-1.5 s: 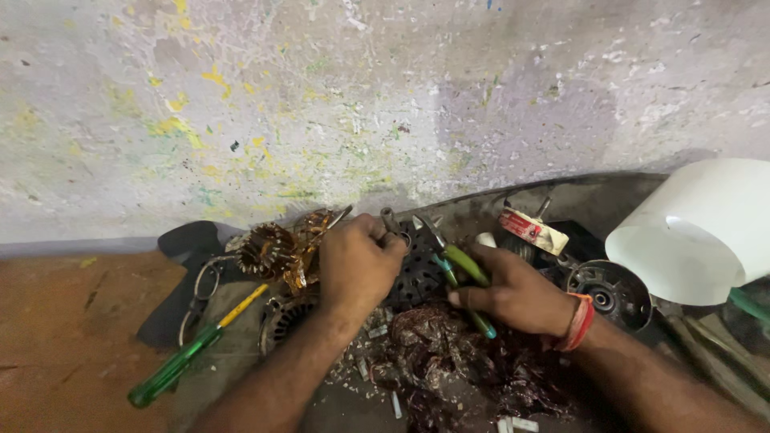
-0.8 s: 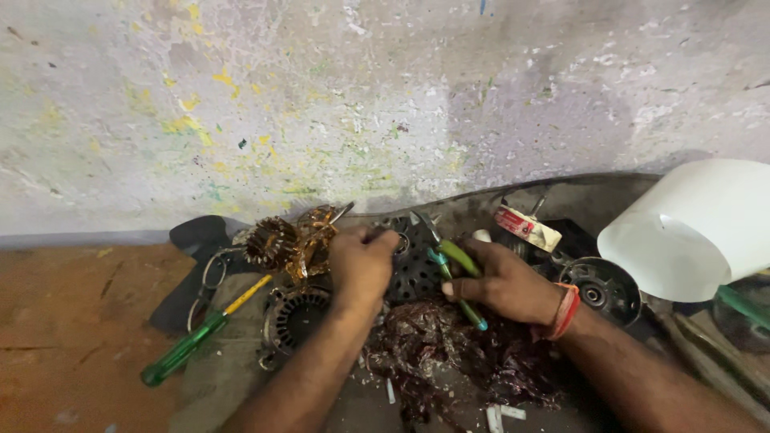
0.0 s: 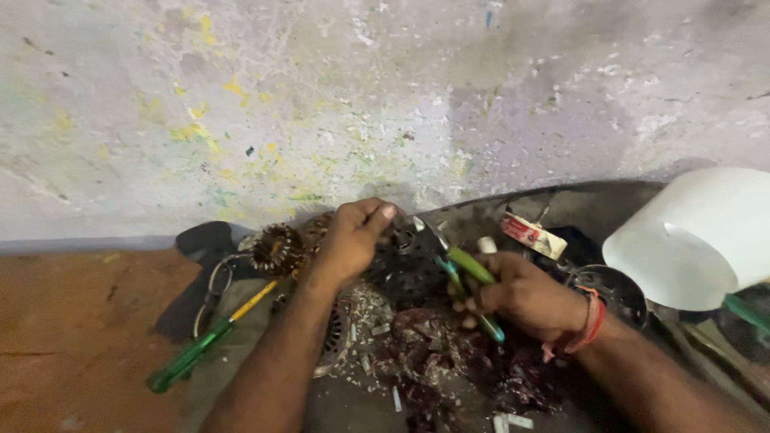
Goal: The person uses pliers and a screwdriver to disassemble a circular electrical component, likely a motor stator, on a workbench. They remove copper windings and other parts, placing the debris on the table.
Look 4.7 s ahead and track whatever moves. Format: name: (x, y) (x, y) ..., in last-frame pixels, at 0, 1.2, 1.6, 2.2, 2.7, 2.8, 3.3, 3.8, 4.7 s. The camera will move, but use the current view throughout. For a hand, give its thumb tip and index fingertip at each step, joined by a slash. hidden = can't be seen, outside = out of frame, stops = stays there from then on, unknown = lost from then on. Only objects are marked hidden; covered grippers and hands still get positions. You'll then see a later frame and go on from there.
green-handled cutting pliers: (461, 271) (434, 276) (438, 274) (438, 273) (442, 272) (442, 272) (449, 264) (489, 219) (449, 264)
right hand: (473, 306)/(453, 289) (467, 292)/(427, 272) (475, 290)/(435, 270) (467, 287)/(435, 267) (455, 300)/(435, 284) (456, 303)/(436, 286) (473, 310)/(449, 281) (494, 281)/(498, 251) (475, 283)/(453, 279)

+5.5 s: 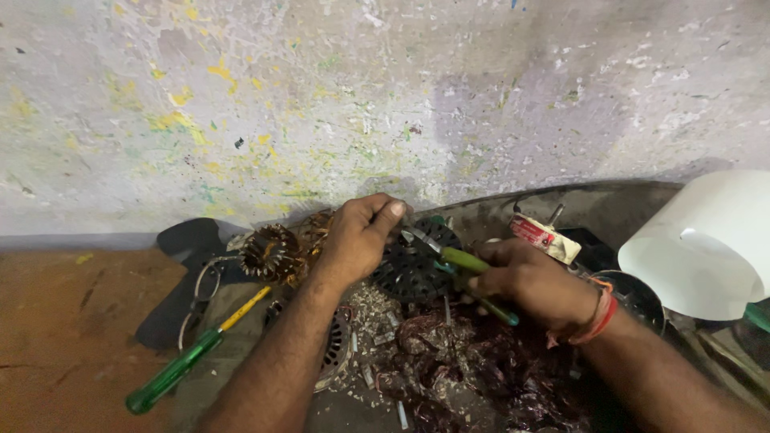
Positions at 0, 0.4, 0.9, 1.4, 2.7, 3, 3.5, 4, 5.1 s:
green-handled cutting pliers: (460, 265) (460, 260) (461, 259) (476, 250) (468, 261) (463, 257) (464, 260) (499, 239) (482, 271)
left hand: (400, 205)/(406, 216) (401, 205)/(406, 216) (401, 205)/(408, 216) (397, 206)/(406, 214) (409, 212)/(413, 217) (407, 210)/(411, 216) (407, 213)/(411, 217) (398, 209)/(404, 217) (414, 234)/(406, 242)
right hand: (472, 285)/(460, 282) (465, 292)/(464, 264) (471, 291)/(468, 259) (486, 294)/(473, 255) (488, 281)/(475, 278) (480, 286)/(477, 282) (483, 294)/(466, 262) (512, 281)/(497, 247) (473, 306)/(499, 291)

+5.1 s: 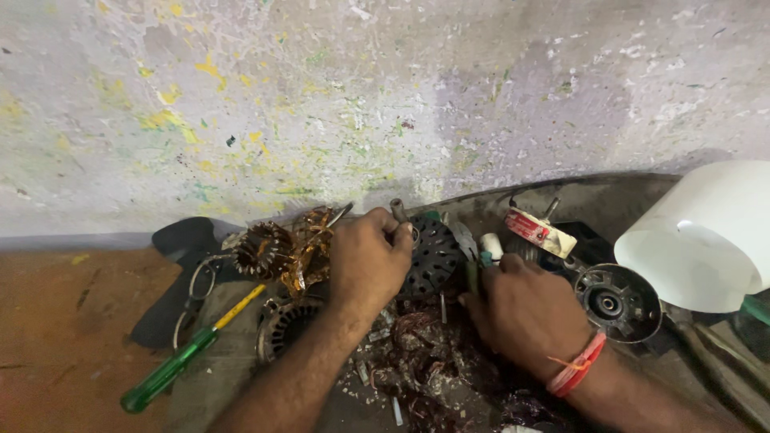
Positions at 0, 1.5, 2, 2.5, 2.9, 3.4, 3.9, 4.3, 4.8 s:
black slotted motor stator with shaft: (421, 255) (384, 246) (419, 288) (421, 292) (418, 290) stops
green-handled cutting pliers: (474, 265) (485, 295) stops
green-handled screwdriver with bare steel shaft: (433, 218) (471, 246) (488, 248) (510, 172) (615, 203) (553, 222) (547, 252) (513, 272) (511, 278)
left hand: (407, 229)/(398, 237) (347, 183)/(352, 201) (410, 214)/(412, 226) (421, 222)/(420, 226) (415, 220)/(417, 229) (415, 217)/(417, 224) (415, 218)/(417, 228) (416, 220)/(416, 231) (417, 220)/(414, 234)
right hand: (466, 300)/(492, 285) (484, 261)/(488, 252) (524, 254)/(527, 235) (568, 194)/(566, 224) (529, 235)/(530, 238) (494, 254)/(501, 242) (503, 253)/(499, 251) (474, 292)/(475, 279) (471, 290)/(475, 277)

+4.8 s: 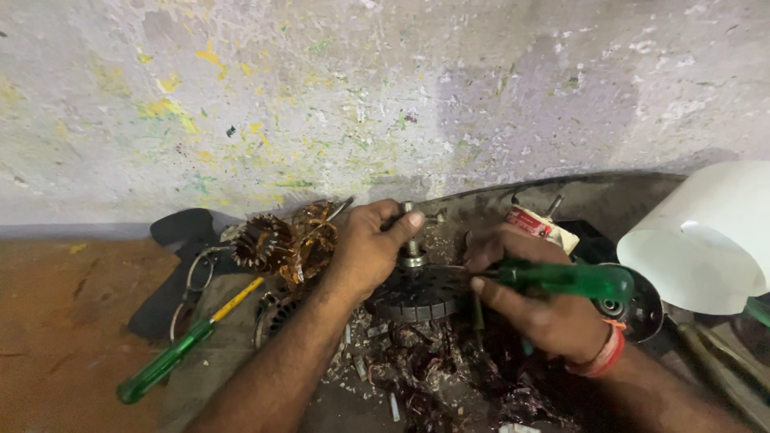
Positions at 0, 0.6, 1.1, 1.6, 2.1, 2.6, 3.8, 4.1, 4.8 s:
green-handled screwdriver with bare steel shaft: (515, 275) (497, 287) (483, 301) (488, 294) (477, 310) (478, 285) (483, 307) (483, 299) (505, 292)
right hand: (474, 287)/(479, 274) (467, 294)/(484, 283) (450, 298)/(467, 290) (457, 297)/(470, 289) (450, 310)/(450, 297) (445, 283)/(456, 273) (454, 305)/(456, 292) (443, 299)/(451, 292) (466, 308)/(471, 293)

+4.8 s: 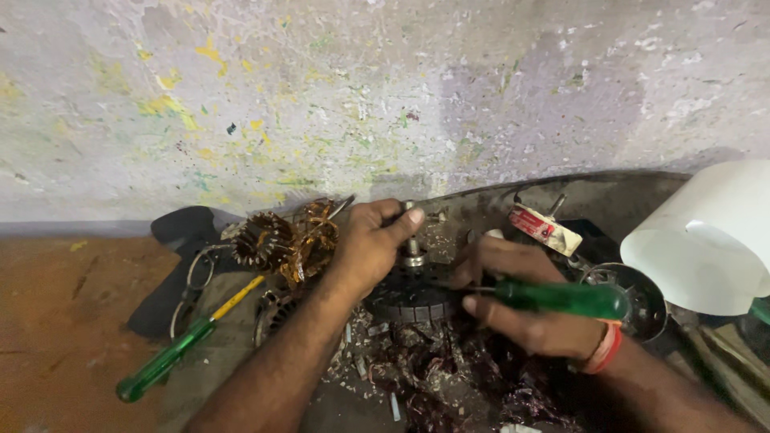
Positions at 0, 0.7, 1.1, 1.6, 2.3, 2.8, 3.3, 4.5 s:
green-handled screwdriver with bare steel shaft: (508, 292) (484, 297) (478, 303) (476, 307) (488, 340) (492, 321) (477, 313) (477, 340)
right hand: (468, 308)/(473, 293) (442, 293)/(463, 291) (441, 304)/(450, 287) (467, 345)/(463, 310) (478, 367)/(452, 341) (466, 339)/(466, 316) (439, 325)/(467, 293) (483, 375)/(454, 340)

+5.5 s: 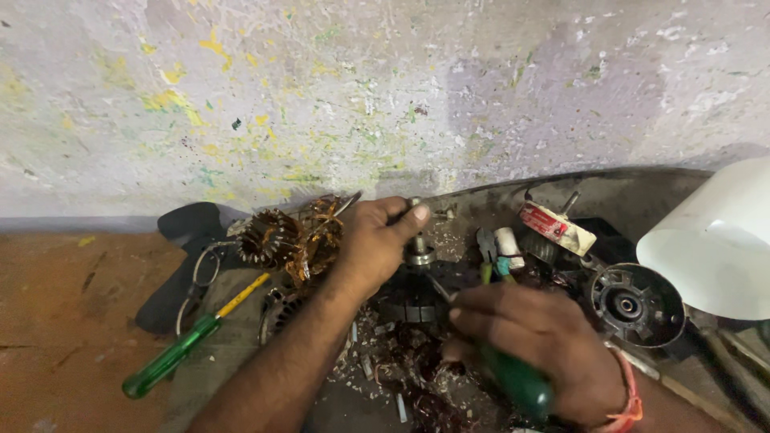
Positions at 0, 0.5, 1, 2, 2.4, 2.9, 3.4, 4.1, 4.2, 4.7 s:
black slotted motor stator with shaft: (421, 287) (420, 287) (421, 287) (446, 288) (451, 297) (448, 298) (446, 298) (443, 297) (448, 295) (453, 284)
green-handled screwdriver with bare steel shaft: (482, 339) (493, 322) (500, 301) (505, 268) (477, 267) (470, 266) (468, 267) (464, 268) (485, 255) (573, 257)
left hand: (426, 211)/(427, 222) (420, 207)/(426, 216) (415, 201)/(427, 214) (454, 225)/(453, 209) (471, 237)/(470, 226) (471, 240)/(469, 229) (466, 241)/(463, 230) (450, 240)/(451, 229) (446, 242)/(449, 228) (438, 262)/(450, 233)
right hand: (458, 355)/(458, 323) (472, 342)/(467, 308) (479, 323)/(484, 294) (521, 285)/(514, 231) (473, 277)/(482, 222) (458, 266)/(482, 243) (465, 269)/(482, 232) (460, 274)/(477, 231) (482, 266)/(490, 223) (534, 272)/(541, 233)

